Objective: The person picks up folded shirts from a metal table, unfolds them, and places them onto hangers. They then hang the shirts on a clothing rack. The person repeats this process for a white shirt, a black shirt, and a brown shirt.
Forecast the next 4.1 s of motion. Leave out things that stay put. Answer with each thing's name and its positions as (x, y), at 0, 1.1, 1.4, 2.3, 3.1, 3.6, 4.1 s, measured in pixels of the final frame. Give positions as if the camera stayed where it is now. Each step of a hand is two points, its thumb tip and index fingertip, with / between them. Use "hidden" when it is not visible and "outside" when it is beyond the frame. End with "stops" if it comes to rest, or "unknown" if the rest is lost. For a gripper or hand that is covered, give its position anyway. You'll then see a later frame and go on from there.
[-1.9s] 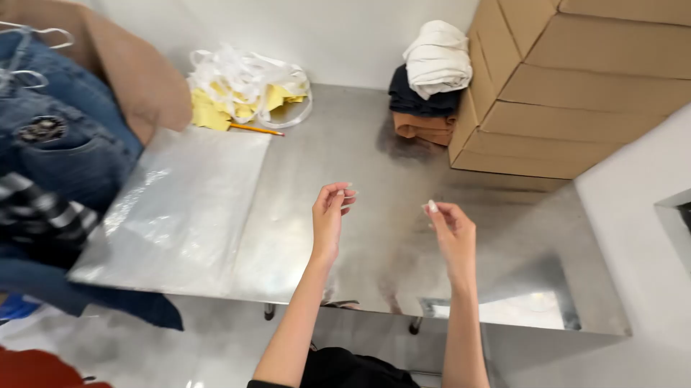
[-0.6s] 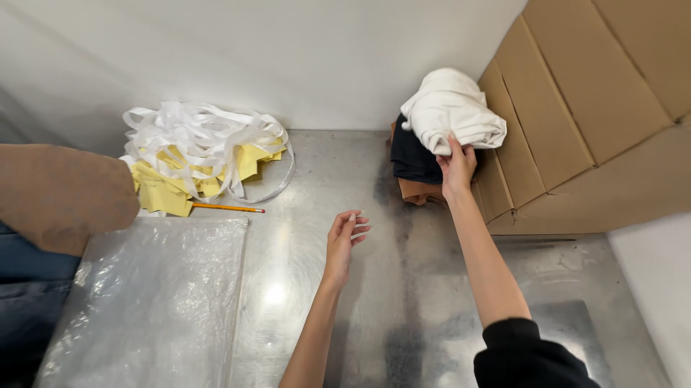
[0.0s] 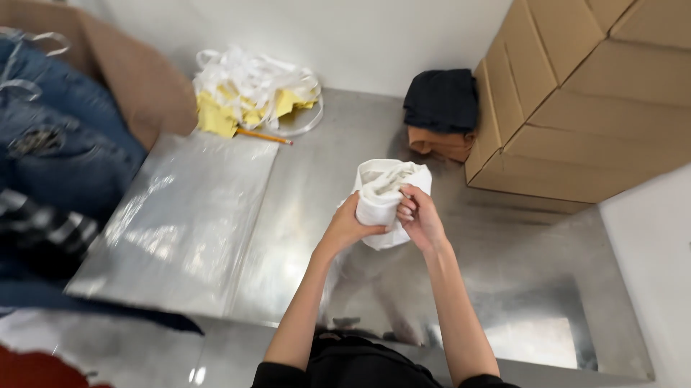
white collared shirt: (389, 199) outside outside outside outside outside outside
left hand: (394, 233)/(375, 196) outside/(204, 375) outside outside outside outside outside
right hand: (401, 186)/(408, 196) outside/(296, 350) (284, 375)/(292, 385) outside outside outside outside

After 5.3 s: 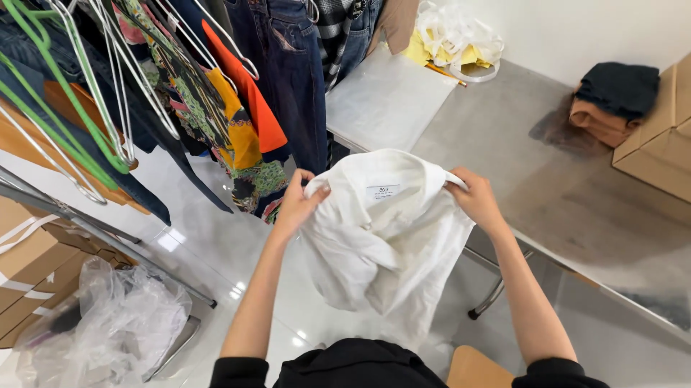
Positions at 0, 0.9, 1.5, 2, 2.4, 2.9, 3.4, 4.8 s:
white collared shirt: (383, 232) (292, 221) (227, 220) (207, 216) (209, 215) (282, 232) (362, 249) (430, 255)
silver wire hanger: (229, 43) (229, 43) (229, 43) outside outside (397, 48) (489, 212) (440, 219)
left hand: (327, 188)/(316, 180) (242, 186)/(233, 187) (212, 168)/(215, 166) (214, 169)/(212, 171) (222, 163)/(217, 166) (302, 179)/(293, 182) (375, 207)/(363, 212) (379, 204)/(381, 200)
right hand: (443, 184)/(442, 182) (340, 161)/(343, 171) (277, 115)/(271, 91) (246, 35)/(247, 45) (285, 42)/(281, 54) (416, 164)/(420, 173) (534, 198)/(505, 231) (478, 214)/(494, 235)

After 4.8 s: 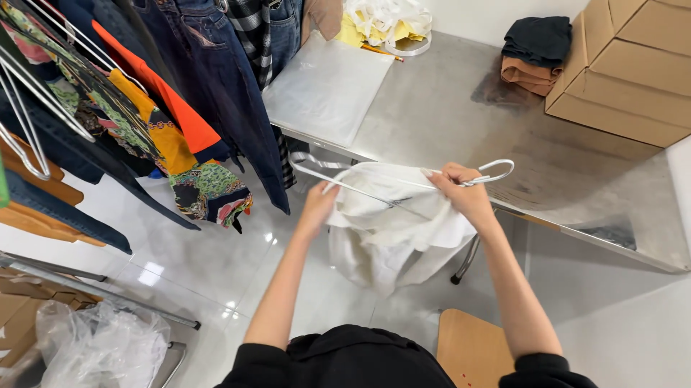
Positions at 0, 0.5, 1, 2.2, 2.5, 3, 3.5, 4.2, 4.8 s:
white collared shirt: (394, 226) (371, 223) (390, 211) (383, 232) (362, 229) (346, 232) (366, 227) (309, 167) (224, 76)
silver wire hanger: (394, 189) (391, 185) (405, 175) (391, 188) (384, 179) (357, 179) (360, 160) (267, 96) outside
left hand: (338, 187)/(341, 184) (312, 166)/(310, 160) (307, 171)/(306, 166) (373, 193)/(359, 193) (366, 185)/(351, 186) (338, 176)/(320, 187) (330, 156)/(318, 142) (275, 119)/(256, 106) (195, 22)/(168, 11)
right hand: (430, 177)/(447, 194) (428, 179)/(443, 198) (441, 155)/(453, 172) (386, 184)/(396, 178) (430, 186)/(443, 168) (414, 195)/(435, 158) (425, 176)/(428, 177) (330, 131)/(328, 134) (226, 34)/(224, 39)

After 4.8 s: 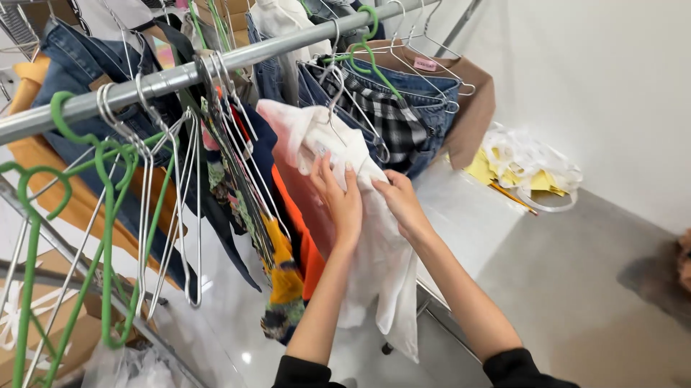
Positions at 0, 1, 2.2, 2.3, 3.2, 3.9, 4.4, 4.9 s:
white collared shirt: (351, 210) (381, 231) stops
black graphic T-shirt: outside outside outside outside outside outside (668, 373) outside
silver wire hanger: (329, 127) (314, 90) stops
left hand: (349, 168)/(328, 152) (403, 166)/(404, 161) outside outside (627, 252)/(626, 253) (682, 258)/(652, 260) (641, 339)/(640, 344) outside
right hand: (372, 181)/(366, 180) (418, 160)/(417, 147) outside outside outside outside outside outside

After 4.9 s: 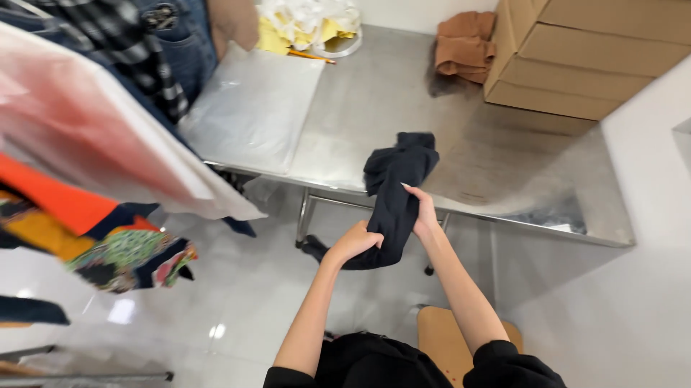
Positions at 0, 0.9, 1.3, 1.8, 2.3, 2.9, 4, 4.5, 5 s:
black graphic T-shirt: (394, 199) (211, 326) (164, 378) outside outside outside outside (6, 366) outside
silver wire hanger: hidden hidden hidden hidden hidden outside outside outside (179, 137)
left hand: (380, 247)/(381, 242) (246, 276)/(235, 249) (220, 300)/(207, 283) (242, 306)/(242, 302) (188, 320)/(184, 305) (58, 331)/(43, 325) outside outside/(17, 311) (69, 284)/(98, 286)
right hand: (403, 185)/(399, 186) (280, 271)/(287, 251) (249, 303)/(251, 289) (233, 326)/(228, 307) (249, 281)/(253, 285) (239, 242)/(246, 240) outside (37, 187)/(70, 203) (262, 242)/(277, 267)

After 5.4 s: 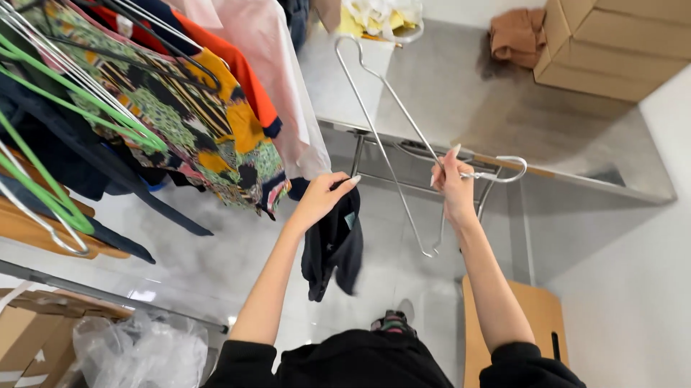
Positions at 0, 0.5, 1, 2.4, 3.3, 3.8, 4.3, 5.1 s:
black graphic T-shirt: (329, 237) (336, 251) (345, 258) (386, 252) (366, 242) (367, 211) (374, 153) (287, 86)
silver wire hanger: (410, 151) (407, 154) (402, 167) (436, 206) (392, 196) (373, 152) (329, 102) outside
left hand: (353, 181)/(354, 188) (358, 185)/(359, 190) (361, 191)/(364, 194) (327, 214)/(313, 212) (328, 199)/(327, 197) (318, 159)/(309, 148) (313, 105)/(296, 96) (226, 1)/(215, 18)
right hand: (452, 148)/(437, 180) (416, 169)/(419, 199) (414, 180)/(427, 208) (448, 191)/(463, 208) (406, 206)/(402, 180) (444, 161)/(448, 156) (393, 111)/(388, 119) (273, 38)/(267, 41)

